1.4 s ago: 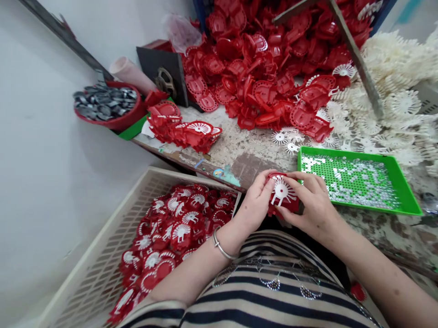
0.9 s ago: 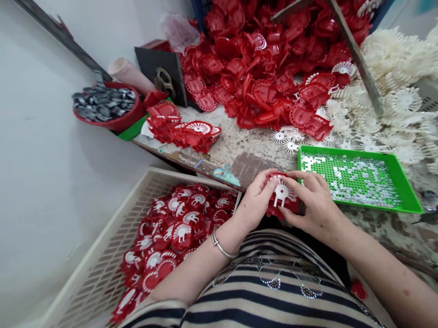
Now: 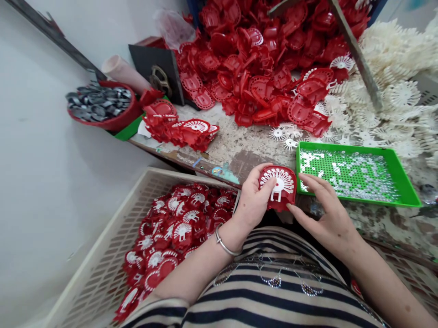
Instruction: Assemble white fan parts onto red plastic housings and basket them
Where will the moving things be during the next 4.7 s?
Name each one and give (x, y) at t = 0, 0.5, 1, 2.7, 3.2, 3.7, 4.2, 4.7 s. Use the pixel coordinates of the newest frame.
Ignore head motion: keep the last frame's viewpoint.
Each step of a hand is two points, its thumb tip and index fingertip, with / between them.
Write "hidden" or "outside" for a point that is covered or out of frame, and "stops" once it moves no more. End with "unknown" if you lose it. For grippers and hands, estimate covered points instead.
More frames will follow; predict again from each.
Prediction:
red plastic housing: (278, 188) (283, 190) (284, 192) (312, 187) (305, 190) stops
white plastic fan part: (278, 182) (283, 186) (284, 187) (312, 182) (306, 185) stops
orange electric screwdriver: hidden hidden hidden outside outside outside outside (433, 115)
left hand: (276, 177)/(271, 165) (281, 181)/(276, 167) (284, 182)/(279, 170) (308, 177)/(306, 165) (301, 179)/(302, 168) stops
right hand: (292, 203)/(296, 175) (282, 205)/(294, 170) (286, 204)/(295, 169) unknown

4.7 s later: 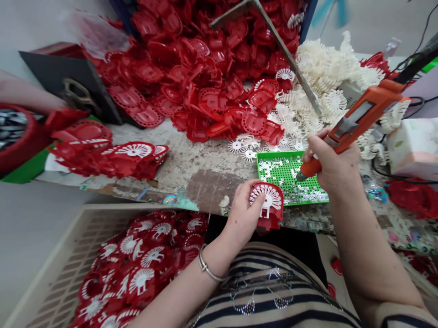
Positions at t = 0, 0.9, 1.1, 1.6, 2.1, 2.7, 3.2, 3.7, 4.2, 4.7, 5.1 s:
red plastic housing: (267, 204) (266, 205) (267, 206) (287, 212) (287, 216) (289, 223) (286, 224) (281, 225) (267, 209) stops
white plastic fan part: (267, 199) (266, 199) (267, 201) (286, 208) (286, 212) (288, 218) (286, 221) (281, 220) (267, 204) stops
orange electric screwdriver: (350, 128) (355, 114) (357, 110) (361, 112) (373, 117) (384, 126) (375, 126) (371, 125) (342, 154) (319, 149) (313, 153)
left hand: (263, 194)/(262, 183) (261, 194)/(261, 182) (264, 194)/(264, 182) (284, 201)/(292, 190) (285, 205)/(292, 191) (285, 211)/(293, 197) (283, 213)/(291, 197) (279, 213)/(286, 198) (262, 199)/(262, 186) stops
right hand: (307, 136)/(316, 141) (306, 123)/(315, 131) (308, 117)/(319, 126) (315, 101)/(338, 111) (317, 107)/(341, 120) (322, 117)/(342, 133) (313, 118)/(331, 137) (313, 117)/(328, 136) (297, 146)/(314, 156) (270, 152)/(286, 161) (268, 154)/(283, 162)

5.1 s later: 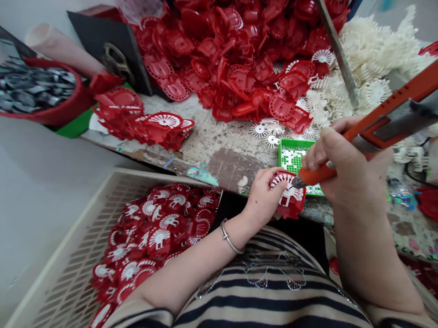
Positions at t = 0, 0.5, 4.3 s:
orange electric screwdriver: (373, 129) (369, 134) outside
red plastic housing: (164, 128) (164, 128) (292, 180)
left hand: (284, 181)/(284, 170) (283, 181)/(286, 171) (292, 204)/(275, 168)

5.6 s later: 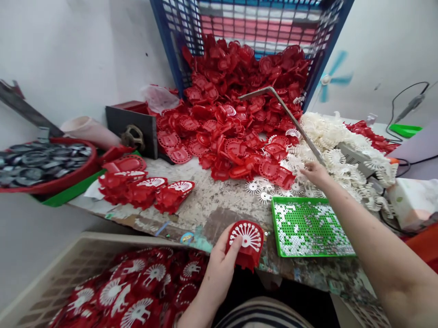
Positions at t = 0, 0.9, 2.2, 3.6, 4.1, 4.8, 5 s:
orange electric screwdriver: (423, 244) (423, 244) (423, 244) (425, 252) (430, 231) (401, 210) (378, 204)
red plastic housing: (246, 243) (246, 231) (263, 239) (277, 251) (283, 253) stops
white plastic fan part: hidden (290, 162) (262, 233) (276, 246) (283, 246) stops
left hand: (241, 233)/(238, 225) (240, 224)/(238, 215) (252, 231)/(257, 220) (278, 242)/(271, 231) (285, 243)/(277, 233) stops
right hand: (299, 167)/(302, 167) (288, 165)/(291, 164) (266, 251)/(262, 237) (409, 235)/(437, 228) (379, 221)/(403, 227) (348, 201)/(354, 199) (335, 199)/(340, 197)

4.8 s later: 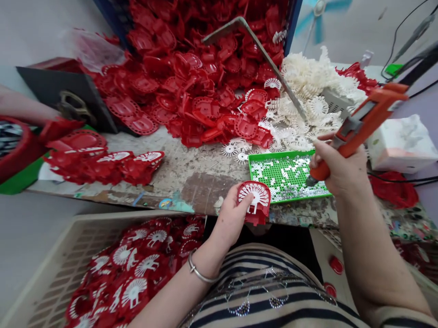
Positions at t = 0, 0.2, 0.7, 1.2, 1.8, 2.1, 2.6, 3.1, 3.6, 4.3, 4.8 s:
orange electric screwdriver: (356, 132) (338, 134) (335, 132) (335, 133) (345, 123) (333, 116) (327, 106) (332, 119) (299, 142) (261, 143) (252, 148)
red plastic housing: (254, 202) (253, 202) (253, 201) (253, 201) (264, 204) (284, 207) (285, 207) (276, 203) (254, 201) stops
white plastic fan part: (254, 196) (253, 196) (253, 195) (253, 196) (264, 199) (283, 203) (284, 203) (276, 199) (254, 195) stops
left hand: (254, 192)/(249, 185) (254, 192)/(249, 185) (254, 191)/(248, 186) (254, 191)/(248, 186) (263, 196)/(261, 185) (284, 202)/(287, 193) (284, 200)/(287, 191) (275, 196)/(276, 186) (248, 194)/(247, 185) (250, 193)/(251, 184) (250, 193)/(251, 185)
right hand: (313, 143)/(321, 140) (302, 144)/(309, 142) (300, 142)/(306, 143) (300, 142)/(306, 143) (313, 122)/(323, 127) (305, 109)/(316, 116) (295, 105)/(306, 116) (307, 105)/(316, 114) (269, 139)/(282, 145) (242, 144)/(254, 148) (242, 143)/(252, 149)

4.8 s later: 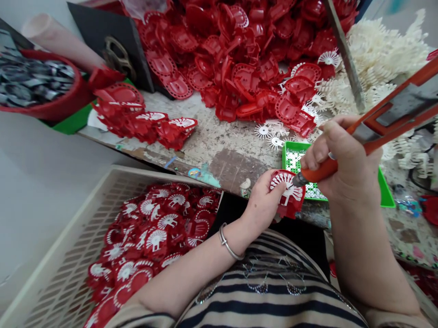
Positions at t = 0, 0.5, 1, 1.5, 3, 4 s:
orange electric screwdriver: (373, 128) (365, 134) (357, 140) (357, 139) (345, 147) hidden
right hand: (321, 123)/(328, 132) (318, 128)/(326, 137) (314, 132)/(323, 141) (314, 129)/(323, 139) (313, 134)/(322, 138) unknown

